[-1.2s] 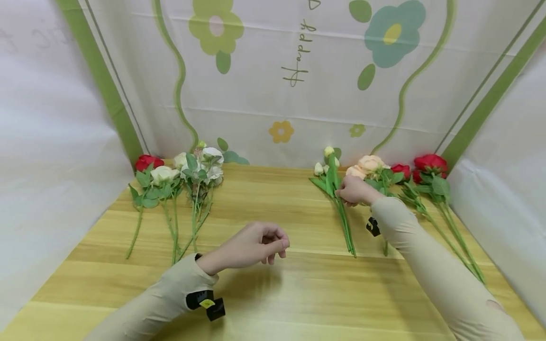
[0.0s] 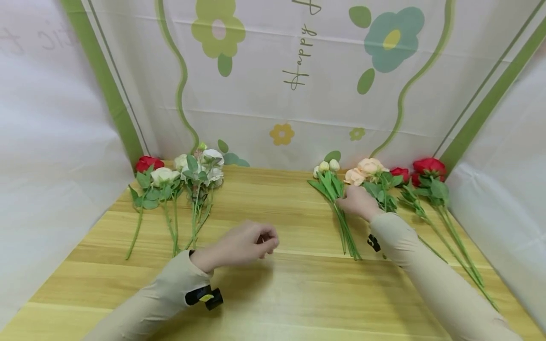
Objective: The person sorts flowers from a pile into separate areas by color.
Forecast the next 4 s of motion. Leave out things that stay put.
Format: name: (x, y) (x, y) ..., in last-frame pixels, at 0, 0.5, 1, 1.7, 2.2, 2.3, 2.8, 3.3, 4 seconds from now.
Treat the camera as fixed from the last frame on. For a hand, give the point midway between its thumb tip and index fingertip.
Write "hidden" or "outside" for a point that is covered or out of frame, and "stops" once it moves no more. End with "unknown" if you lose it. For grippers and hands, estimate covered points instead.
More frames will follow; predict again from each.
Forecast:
leafy white flower spray: (197, 194) (197, 194) (199, 194) (201, 193) (203, 191) (203, 188) (206, 178) (228, 166) (263, 188)
left hand: (277, 246) (202, 215) (193, 223) (193, 217) (190, 217) (192, 215) (195, 199) (226, 192) (270, 217)
right hand: (344, 204) (341, 221) (329, 220) (326, 223) (324, 226) (324, 226) (322, 228) (319, 229) (290, 245)

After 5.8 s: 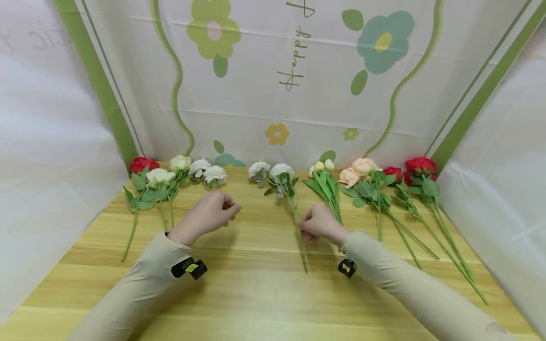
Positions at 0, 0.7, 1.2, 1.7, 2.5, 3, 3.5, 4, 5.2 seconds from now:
white flower spray: (212, 187) (212, 187) (212, 187) (223, 200) (222, 201) (235, 196) (257, 191) (276, 204) (300, 186)
left hand: (238, 213) (202, 213) (201, 218) (202, 229) (205, 222) (228, 216) (257, 220) (282, 243) (278, 243)
right hand: (299, 230) (319, 230) (334, 221) (337, 222) (334, 225) (328, 229) (309, 243) (277, 272) (298, 228)

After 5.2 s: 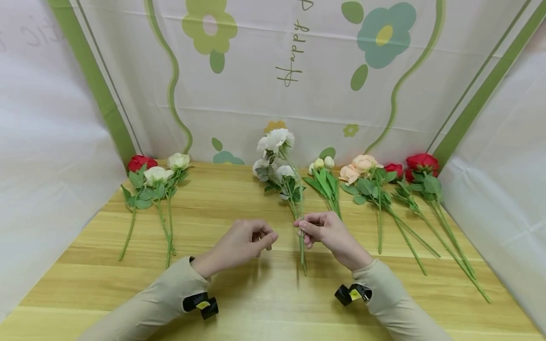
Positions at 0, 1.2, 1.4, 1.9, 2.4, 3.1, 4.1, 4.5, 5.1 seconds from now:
white flower spray: (298, 185) (299, 199) stops
long-stemmed cream rose: (170, 196) (170, 196) (170, 196) (170, 196) (170, 196) (172, 190) (208, 167) (237, 176) (239, 182)
left hand: (276, 243) (265, 240) (244, 225) (178, 209) (166, 212) (164, 217) (209, 189) (238, 205) (242, 209)
right hand: (297, 227) (303, 223) (311, 223) (326, 223) (327, 222) (325, 225) (305, 233) (258, 251) (237, 267)

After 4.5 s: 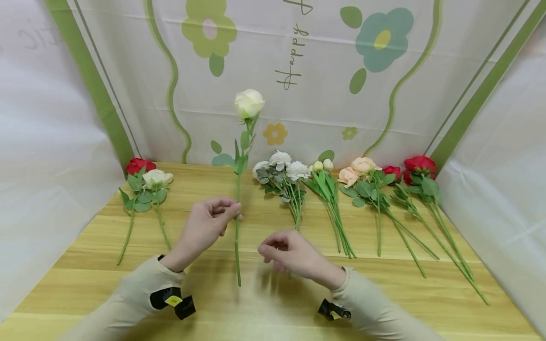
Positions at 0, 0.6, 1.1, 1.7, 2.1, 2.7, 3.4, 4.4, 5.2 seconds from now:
long-stemmed cream rose: (239, 180) (241, 185) (240, 185) (233, 195) (231, 209) stops
left hand: (239, 208) (243, 212) (242, 212) (230, 212) (229, 214) (233, 225) (205, 217) (167, 227) (162, 227)
right hand: (258, 254) (237, 271) (238, 263) (247, 253) (242, 249) (241, 241) (274, 244) (291, 240) (290, 243)

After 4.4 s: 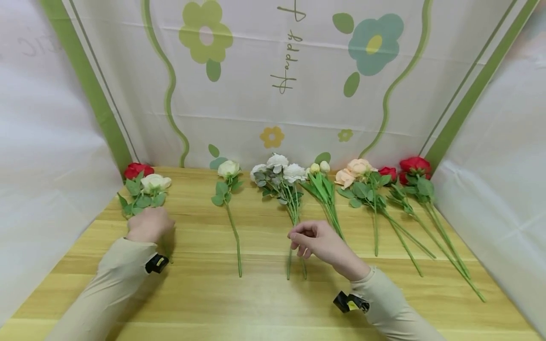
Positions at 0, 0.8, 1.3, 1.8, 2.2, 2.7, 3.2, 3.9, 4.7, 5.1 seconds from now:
short-stemmed cream rose: (156, 205) (162, 205) (182, 188) (224, 180) (250, 193) (252, 198) (256, 200) (246, 193) (221, 202) (220, 206)
left hand: (166, 230) (161, 229) (167, 216) (221, 212) (252, 233) (258, 239) (261, 242) (219, 229) (212, 233) (211, 234)
right hand: (289, 240) (288, 243) (287, 243) (281, 251) (268, 266) (258, 279) (258, 278) (255, 255) (230, 235) (227, 238)

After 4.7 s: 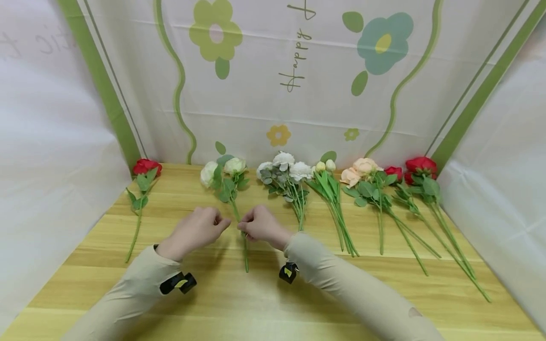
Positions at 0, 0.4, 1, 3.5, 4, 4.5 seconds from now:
red rose: (142, 204) (142, 204) (142, 204) hidden hidden (165, 195)
right hand: (237, 231) (234, 234) (238, 235) (332, 223) stops

